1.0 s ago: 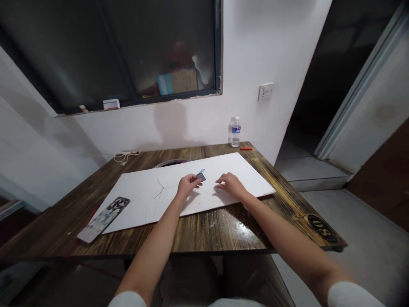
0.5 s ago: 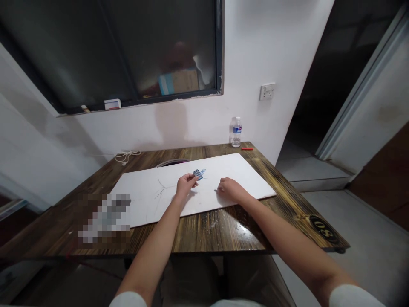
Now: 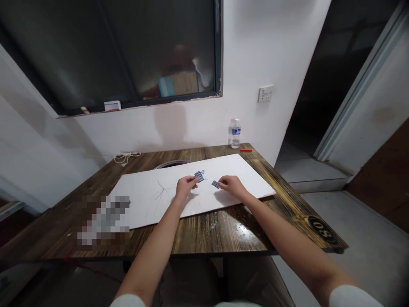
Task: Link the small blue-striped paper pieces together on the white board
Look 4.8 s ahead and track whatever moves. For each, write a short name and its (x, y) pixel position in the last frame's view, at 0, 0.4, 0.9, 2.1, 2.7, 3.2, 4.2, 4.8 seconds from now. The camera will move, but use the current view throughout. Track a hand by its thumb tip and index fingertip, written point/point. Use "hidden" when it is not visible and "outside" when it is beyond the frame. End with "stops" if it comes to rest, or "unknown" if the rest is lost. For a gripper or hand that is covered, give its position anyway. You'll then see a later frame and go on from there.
stack of blue-striped paper pieces: (199, 177) (202, 178) (210, 185) (217, 177) stops
blue-striped paper piece: hidden hidden hidden hidden hidden (193, 183) (194, 177) (198, 175)
left hand: (201, 178)/(198, 180) (204, 181)/(201, 183) (211, 189)/(208, 191) (199, 196)/(195, 192) (199, 194)/(196, 197) (196, 185)/(198, 185) (195, 177)/(194, 175) (198, 176)/(194, 177)
right hand: (218, 183)/(219, 187) (214, 182)/(216, 184) (210, 187)/(212, 188) (216, 178)/(218, 181) stops

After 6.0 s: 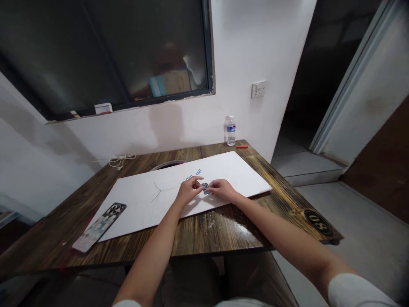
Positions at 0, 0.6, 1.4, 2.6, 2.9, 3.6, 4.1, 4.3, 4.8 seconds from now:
stack of blue-striped paper pieces: (205, 188) (213, 176) stops
blue-striped paper piece: hidden (184, 183) (185, 185) (185, 184) (186, 184) (195, 185) (197, 198) (197, 196) (198, 191)
left hand: (204, 187)/(204, 179) (190, 185)/(188, 184) (190, 192)/(187, 188) (189, 190)/(187, 189) (189, 188)/(188, 186) (198, 185)/(198, 183) (201, 186)/(200, 185) (202, 198)/(203, 190) (201, 192)/(202, 193)
right hand: (206, 189)/(207, 191) (212, 177)/(215, 179) stops

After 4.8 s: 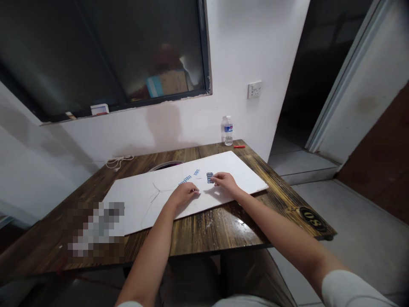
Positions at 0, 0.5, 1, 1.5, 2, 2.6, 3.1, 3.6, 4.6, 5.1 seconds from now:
stack of blue-striped paper pieces: (210, 177) (208, 180) (206, 182) (204, 184) (216, 171) (216, 174) stops
blue-striped paper piece: (196, 191) (199, 187) (202, 184) hidden hidden hidden hidden hidden hidden hidden
left hand: (198, 193)/(200, 193) (202, 186)/(202, 188) (203, 185)/(199, 186) (206, 187)/(200, 188) (184, 184)/(183, 180) (196, 188)/(197, 190) unknown
right hand: (210, 178)/(212, 181) (209, 181)/(210, 184) (207, 183)/(209, 186) (205, 187)/(207, 188) (216, 171)/(217, 174) (217, 175)/(217, 177) stops

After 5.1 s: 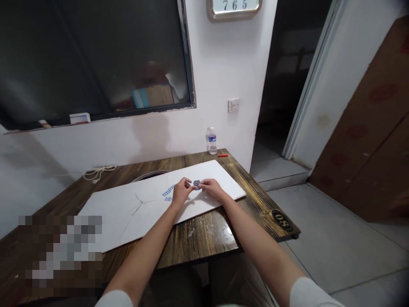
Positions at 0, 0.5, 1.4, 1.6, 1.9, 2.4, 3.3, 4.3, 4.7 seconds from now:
blue-striped paper piece: (181, 182) (181, 182) (181, 182) hidden hidden hidden (186, 176) (194, 180) hidden
left hand: (194, 185)/(191, 183) (181, 188)/(180, 189) (181, 184)/(184, 181) (182, 185)/(185, 184) (182, 186)/(183, 188) (180, 183)/(181, 187) (183, 178)/(188, 179) (197, 183)/(194, 180) (186, 178)/(186, 177)

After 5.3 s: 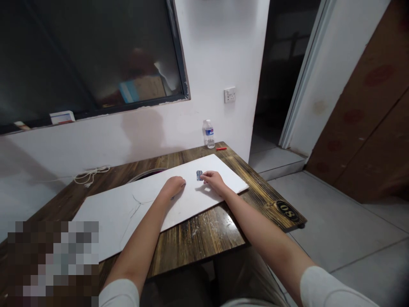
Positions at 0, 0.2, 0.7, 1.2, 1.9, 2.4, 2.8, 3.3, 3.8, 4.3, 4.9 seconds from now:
blue-striped paper piece: hidden hidden hidden hidden hidden (173, 184) (174, 183) (176, 181) (177, 179) (193, 177) hidden
left hand: (182, 185)/(183, 189) (182, 184)/(184, 188) (181, 184)/(187, 182) (188, 177)/(190, 176) (195, 179)/(192, 173) (170, 189)/(169, 188) (171, 187)/(173, 186) (171, 185)/(173, 184) (179, 182)/(180, 182) (192, 176)/(194, 177) (196, 177)/(192, 173)

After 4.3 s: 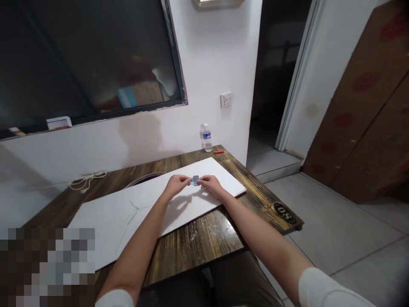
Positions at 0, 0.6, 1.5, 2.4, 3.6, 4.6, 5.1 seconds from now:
blue-striped paper piece: hidden hidden (168, 200) hidden (187, 186) hidden hidden
left hand: (191, 180)/(192, 181) (194, 181)/(190, 177) (169, 203)/(170, 200) (172, 197)/(175, 197) (189, 187)/(187, 186) (167, 200)/(169, 201) (165, 201)/(167, 199)

